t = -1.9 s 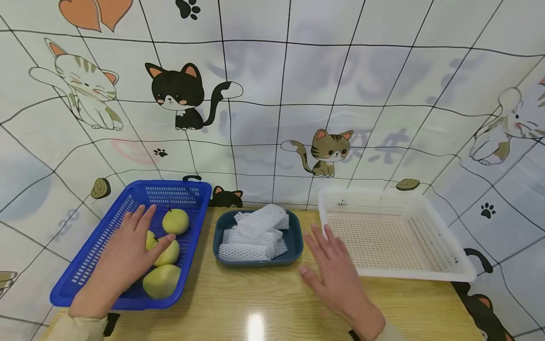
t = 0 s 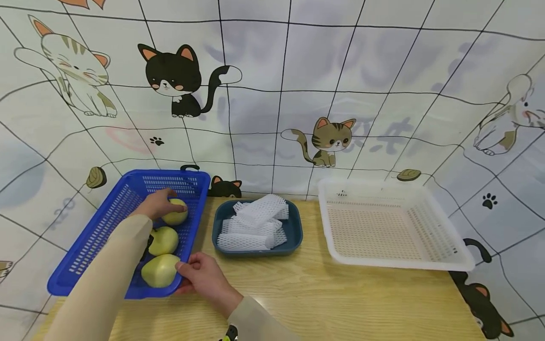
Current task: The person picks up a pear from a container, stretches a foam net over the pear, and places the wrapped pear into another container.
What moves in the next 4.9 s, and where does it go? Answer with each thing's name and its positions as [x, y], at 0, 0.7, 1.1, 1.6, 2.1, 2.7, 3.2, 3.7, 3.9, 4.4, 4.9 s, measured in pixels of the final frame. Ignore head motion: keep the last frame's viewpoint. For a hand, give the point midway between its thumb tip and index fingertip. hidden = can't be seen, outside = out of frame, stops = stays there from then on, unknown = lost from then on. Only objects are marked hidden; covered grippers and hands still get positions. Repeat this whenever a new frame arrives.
yellow-green pear: [175, 211] [175, 212] [169, 204] [171, 190] [203, 207] [255, 266] [264, 297] [265, 309] [263, 307] [260, 310] [259, 311]
left hand: [183, 203] [179, 208] [175, 197] [176, 177] [202, 196] [257, 255] [269, 288] [270, 297] [268, 294] [265, 293] [250, 277]
right hand: [181, 266] [181, 266] [182, 263] [222, 247] [297, 234] [334, 249] [326, 254] [314, 264] [309, 270] [302, 276] [296, 262]

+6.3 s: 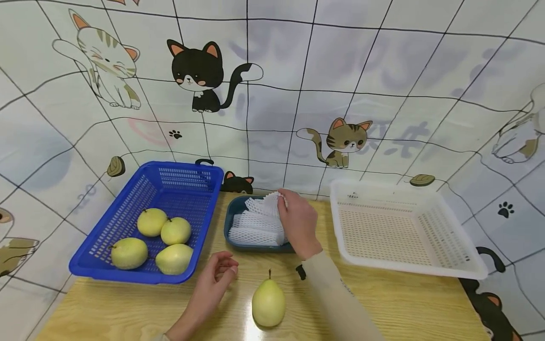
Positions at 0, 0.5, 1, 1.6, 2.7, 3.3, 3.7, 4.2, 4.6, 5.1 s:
white foam net sleeve: [271, 205] [289, 209] [281, 228] [283, 235] [277, 252] [280, 250] [284, 258] [277, 262] [275, 260] [271, 260]
left hand: [238, 261] [260, 245] [277, 237] [277, 241] [267, 232] [268, 237] [267, 248] [261, 261] [262, 270] [259, 271]
right hand: [282, 194] [300, 201] [290, 224] [297, 234] [299, 245] [308, 245] [310, 256] [305, 268] [298, 273] [291, 272]

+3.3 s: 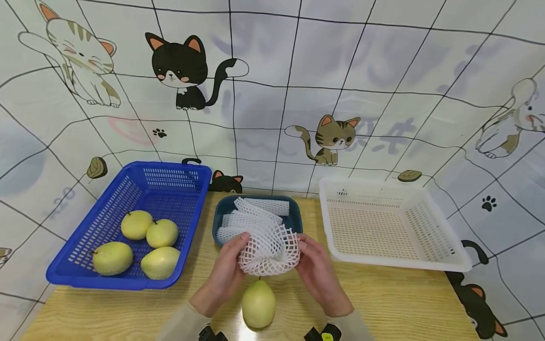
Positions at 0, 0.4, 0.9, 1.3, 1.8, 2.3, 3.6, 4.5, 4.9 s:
white foam net sleeve: [269, 250] [274, 258] [267, 262] [264, 261] [260, 260] [259, 263] [266, 281] [268, 287] [268, 289]
left hand: [257, 237] [256, 249] [250, 262] [252, 271] [249, 272] [251, 276] [262, 302] [265, 304] [267, 303]
right hand: [297, 244] [299, 256] [295, 268] [288, 272] [281, 272] [279, 276] [281, 305] [281, 320] [276, 301]

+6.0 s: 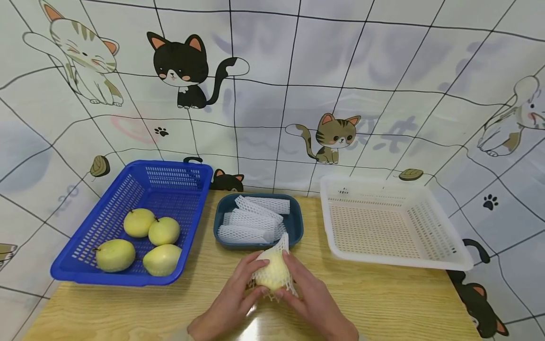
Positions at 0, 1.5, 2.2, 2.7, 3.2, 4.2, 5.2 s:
yellow-green pear: [272, 270] [268, 258] [257, 254] [268, 264] [273, 266] [331, 243] [361, 191]
white foam net sleeve: [274, 267] [268, 260] [258, 257] [268, 268] [273, 269] [330, 250] [362, 197]
left hand: [271, 275] [255, 247] [250, 245] [263, 252] [266, 259] [242, 242] [237, 243]
right hand: [284, 272] [282, 270] [283, 282] [287, 251] [290, 248] [341, 236] [364, 180]

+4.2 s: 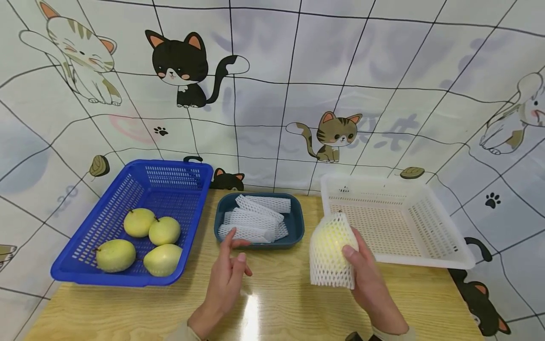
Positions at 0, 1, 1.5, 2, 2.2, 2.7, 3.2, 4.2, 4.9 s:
yellow-green pear: [333, 243] [364, 190] [347, 203] [344, 209] [345, 211] [368, 216] stops
white foam net sleeve: [332, 250] [365, 196] [350, 208] [346, 214] [348, 215] [368, 219] stops
left hand: [243, 242] [238, 242] [237, 247] [233, 249] [233, 250] [214, 239] [162, 226] [146, 209] [160, 212]
right hand: [343, 235] [365, 179] [347, 195] [345, 204] [345, 200] [352, 195] [303, 221] [193, 255] [194, 251]

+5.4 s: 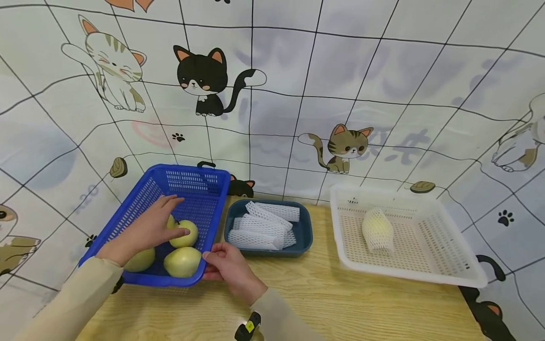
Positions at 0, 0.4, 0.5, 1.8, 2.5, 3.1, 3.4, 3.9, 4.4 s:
yellow-green pear: [184, 234] [185, 233] [185, 234] [188, 217] [211, 216] [252, 242] [267, 267] [271, 294] [274, 298]
left hand: [189, 216] [200, 226] [200, 228] [195, 223] [217, 218] [253, 244] [269, 265] [275, 287] [279, 285]
right hand: [207, 254] [208, 253] [208, 254] [207, 253] [246, 248] [299, 246] [305, 257] [306, 271] [306, 273]

